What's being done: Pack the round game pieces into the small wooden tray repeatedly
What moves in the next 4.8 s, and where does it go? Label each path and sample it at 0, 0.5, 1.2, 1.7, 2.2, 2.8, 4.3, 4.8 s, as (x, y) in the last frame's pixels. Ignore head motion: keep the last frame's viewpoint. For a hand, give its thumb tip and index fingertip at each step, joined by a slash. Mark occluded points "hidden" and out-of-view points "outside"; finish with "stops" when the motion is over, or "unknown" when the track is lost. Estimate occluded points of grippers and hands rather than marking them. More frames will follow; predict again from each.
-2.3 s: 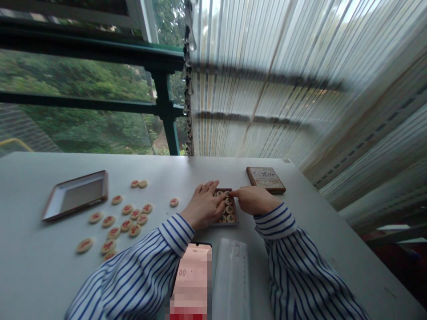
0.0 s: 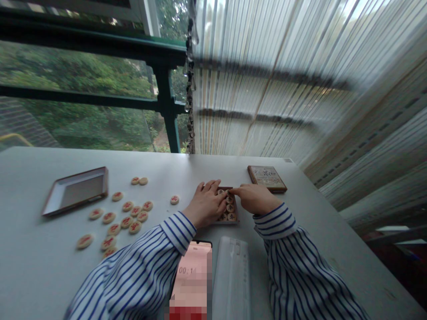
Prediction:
left hand: (226, 202)/(229, 192) (227, 202)/(229, 194) (227, 202)/(230, 193) (226, 202)/(230, 193) (219, 196)/(221, 191) (219, 197)/(222, 191) (196, 200)/(199, 192) (195, 202)/(198, 195)
right hand: (239, 195)/(232, 196) (239, 196)/(231, 196) (241, 195)/(232, 196) (240, 195)/(232, 194) (243, 195)/(231, 193) (234, 197)/(223, 194) (231, 192)/(228, 190) (231, 192)/(225, 191)

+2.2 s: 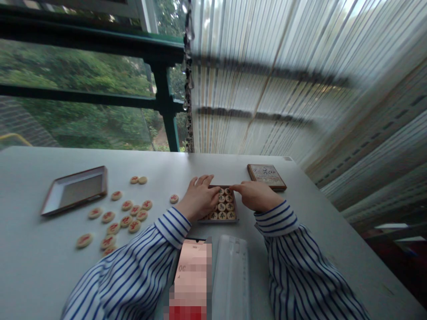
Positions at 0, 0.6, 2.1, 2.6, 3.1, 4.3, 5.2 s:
left hand: (219, 195)/(221, 189) (219, 195)/(221, 190) (196, 199)/(198, 191) (195, 200)/(198, 194) (196, 201)/(198, 195) (199, 221)/(204, 202) (194, 220)/(199, 204)
right hand: (243, 193)/(231, 191) (234, 195)/(223, 192) (231, 190)/(228, 189) (231, 190)/(225, 189) (232, 191)/(225, 191) (239, 222)/(232, 197) (231, 221)/(224, 198)

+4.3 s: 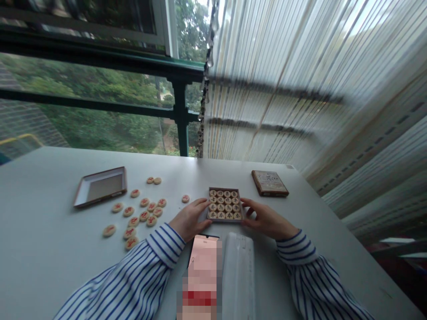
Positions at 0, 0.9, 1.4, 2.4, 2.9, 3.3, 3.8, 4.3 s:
left hand: (208, 220)/(213, 203) (203, 218)/(208, 204) (194, 210)/(196, 200) (185, 190)/(186, 182) (186, 199)/(187, 191) (189, 201)/(188, 193) (188, 199)/(189, 192) (190, 198)/(188, 189)
right hand: (245, 222)/(238, 199) (237, 221)/(232, 200) (244, 207)/(242, 196) (240, 205)/(235, 201) (220, 190)/(215, 190) stops

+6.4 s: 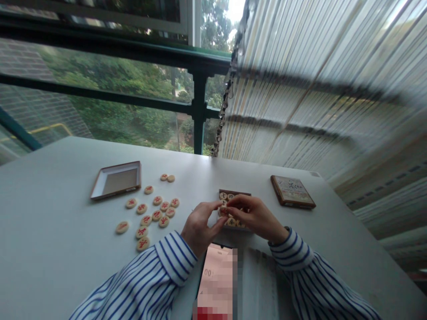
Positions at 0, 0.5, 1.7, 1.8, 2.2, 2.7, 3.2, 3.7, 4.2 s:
round wooden game piece with red character: (223, 212) (223, 211) (224, 208) (224, 208) (225, 208) (226, 208) (238, 206) (246, 211) (256, 212)
left hand: (224, 217)/(224, 205) (224, 216)/(223, 207) (221, 215)/(223, 205) (222, 214)/(223, 205) (221, 213)/(223, 205) (220, 212)/(222, 205) (222, 227)/(223, 206) stops
right hand: (227, 210)/(224, 210) (227, 209)/(225, 209) (229, 213)/(223, 205) (229, 214)/(224, 204) (229, 216)/(223, 205) (231, 216)/(227, 209) (239, 211)/(236, 204) (247, 215)/(243, 206) (257, 217)/(256, 207)

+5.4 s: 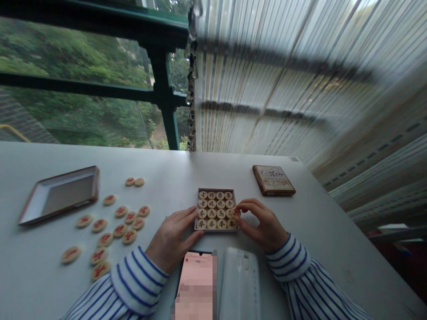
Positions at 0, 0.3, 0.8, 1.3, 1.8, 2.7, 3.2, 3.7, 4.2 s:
round wooden game piece with red character: (237, 212) (234, 215) (233, 218) (232, 219) stops
right hand: (239, 219)/(236, 210) (239, 221)/(235, 212) (237, 225)/(233, 214) (237, 226)/(233, 215) (236, 227)/(234, 217) (237, 227)/(232, 214) (236, 227)/(232, 218) stops

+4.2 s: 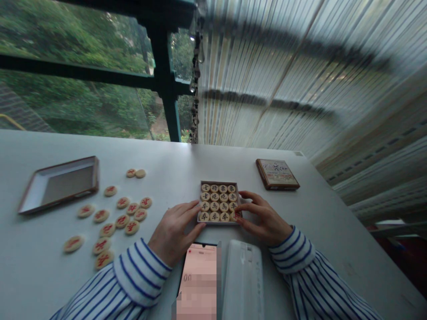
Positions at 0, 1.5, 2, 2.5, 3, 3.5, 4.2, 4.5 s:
left hand: (201, 223)/(205, 206) (201, 225)/(202, 206) (200, 225)/(203, 206) (199, 223)/(202, 205) (200, 221)/(198, 201) (199, 218)/(198, 203) stops
right hand: (240, 220)/(235, 211) (244, 224)/(239, 202) (245, 225)/(239, 199) (243, 223)/(237, 200) (243, 212)/(243, 197) (250, 203)/(243, 198) stops

